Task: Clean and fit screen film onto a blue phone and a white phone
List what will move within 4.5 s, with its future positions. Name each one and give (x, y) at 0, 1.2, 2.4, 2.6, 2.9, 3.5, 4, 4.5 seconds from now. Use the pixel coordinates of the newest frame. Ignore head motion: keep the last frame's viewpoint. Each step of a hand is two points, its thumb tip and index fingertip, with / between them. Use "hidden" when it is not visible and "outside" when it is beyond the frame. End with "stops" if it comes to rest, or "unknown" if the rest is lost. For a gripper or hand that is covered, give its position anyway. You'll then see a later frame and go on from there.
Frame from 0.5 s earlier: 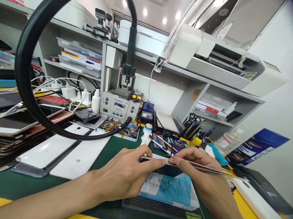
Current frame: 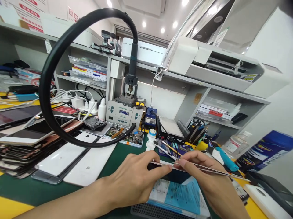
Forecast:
rose-gold phone with white front: (173, 172) (168, 173) (131, 140) (127, 138) (128, 139) (126, 139) (127, 140) (134, 140)
metal tweezers: (215, 172) (195, 173) (174, 171) (173, 170) (157, 167) (136, 160) (136, 160) hidden
white toothbrush: (166, 152) (166, 152) (166, 152) (166, 152) (166, 152) (158, 145) (162, 138) (165, 129)
left hand: (154, 172)/(172, 168) (149, 164)/(150, 165) (140, 122)/(144, 131) (134, 118)/(140, 129) (133, 116)/(138, 130) (132, 114)/(134, 128) (133, 116)/(138, 131) (137, 121)/(145, 135)
right hand: (180, 158)/(180, 162) (179, 171)/(173, 176) (174, 165)/(169, 165) (169, 163)/(163, 161) (156, 161)/(148, 156) (161, 149)/(164, 147) (163, 141)/(164, 145) (165, 135)/(159, 139)

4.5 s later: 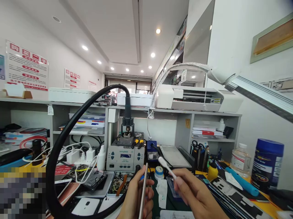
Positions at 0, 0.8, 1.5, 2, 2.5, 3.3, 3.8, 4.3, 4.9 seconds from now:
rose-gold phone with white front: (143, 192) (147, 194) (148, 194) (147, 190) (146, 192) (148, 194) (148, 195) (147, 196) (145, 203)
white toothbrush: (172, 173) (164, 180) (164, 180) (163, 182) (162, 184) (163, 181) (160, 187) (161, 186) (160, 195)
left hand: (141, 165)/(154, 182) (148, 169)/(157, 189) (149, 170)/(159, 192) (147, 170)/(158, 192) (148, 170)/(158, 191) (148, 171)/(160, 192) (150, 172)/(162, 195) (148, 172)/(161, 192) (147, 172)/(161, 192)
right hand: (174, 179)/(169, 185) (167, 184)/(164, 197) (167, 182)/(166, 199) unknown

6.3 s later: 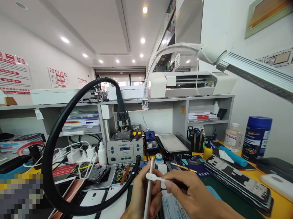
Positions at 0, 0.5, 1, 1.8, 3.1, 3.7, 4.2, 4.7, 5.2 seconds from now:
rose-gold phone with white front: (149, 190) (147, 189) (147, 191) (149, 189) (147, 187) (147, 190) (149, 184) (138, 185) (140, 185)
white toothbrush: (161, 180) (163, 178) (167, 174) (165, 169) (160, 188) (163, 170) (158, 188) (183, 157) (179, 165)
left hand: (150, 159)/(162, 175) (148, 157)/(160, 171) (149, 158)/(160, 172) (149, 158)/(161, 172) (147, 159)/(160, 174) (152, 162)/(162, 184) (158, 164)/(164, 183) (140, 154)/(153, 165) (149, 160)/(149, 162)
right hand: (166, 180)/(160, 185) (168, 178)/(165, 186) (168, 175)/(165, 183) (168, 176)/(162, 178) (164, 186)/(158, 189) (166, 177)/(159, 181) (164, 188)/(159, 186) (183, 159)/(185, 160) (181, 166)/(179, 162)

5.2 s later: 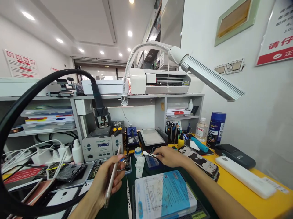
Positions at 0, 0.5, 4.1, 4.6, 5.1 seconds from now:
rose-gold phone with white front: (113, 176) (105, 192) hidden hidden hidden
white phone with gold rim: (84, 195) (84, 195) hidden outside (106, 217)
white toothbrush: (153, 156) (167, 172) stops
left hand: (123, 153)/(124, 155) (120, 168)/(111, 165) unknown
right hand: (154, 156)/(154, 153) (149, 149)/(149, 148) (131, 199)/(126, 172) (129, 210)/(133, 215) (132, 180)/(126, 175)

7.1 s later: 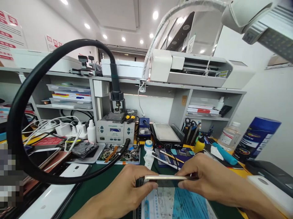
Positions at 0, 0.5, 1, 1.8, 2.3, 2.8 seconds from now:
white phone with gold rim: (167, 180) (168, 187) (178, 191) (177, 193) (157, 164) (137, 143)
white toothbrush: (164, 161) (164, 161) (164, 161) (175, 145) (173, 155) (146, 160)
left hand: (158, 182)/(162, 189) (157, 196)/(165, 184) (163, 199)/(175, 186) (162, 202)/(172, 189) (149, 175)/(158, 166) (131, 154)/(138, 147)
right hand: (183, 182)/(192, 195) (176, 194)/(171, 194) (178, 151)/(180, 161) (178, 152)/(181, 155) (189, 158)/(176, 156) (157, 167)/(151, 157)

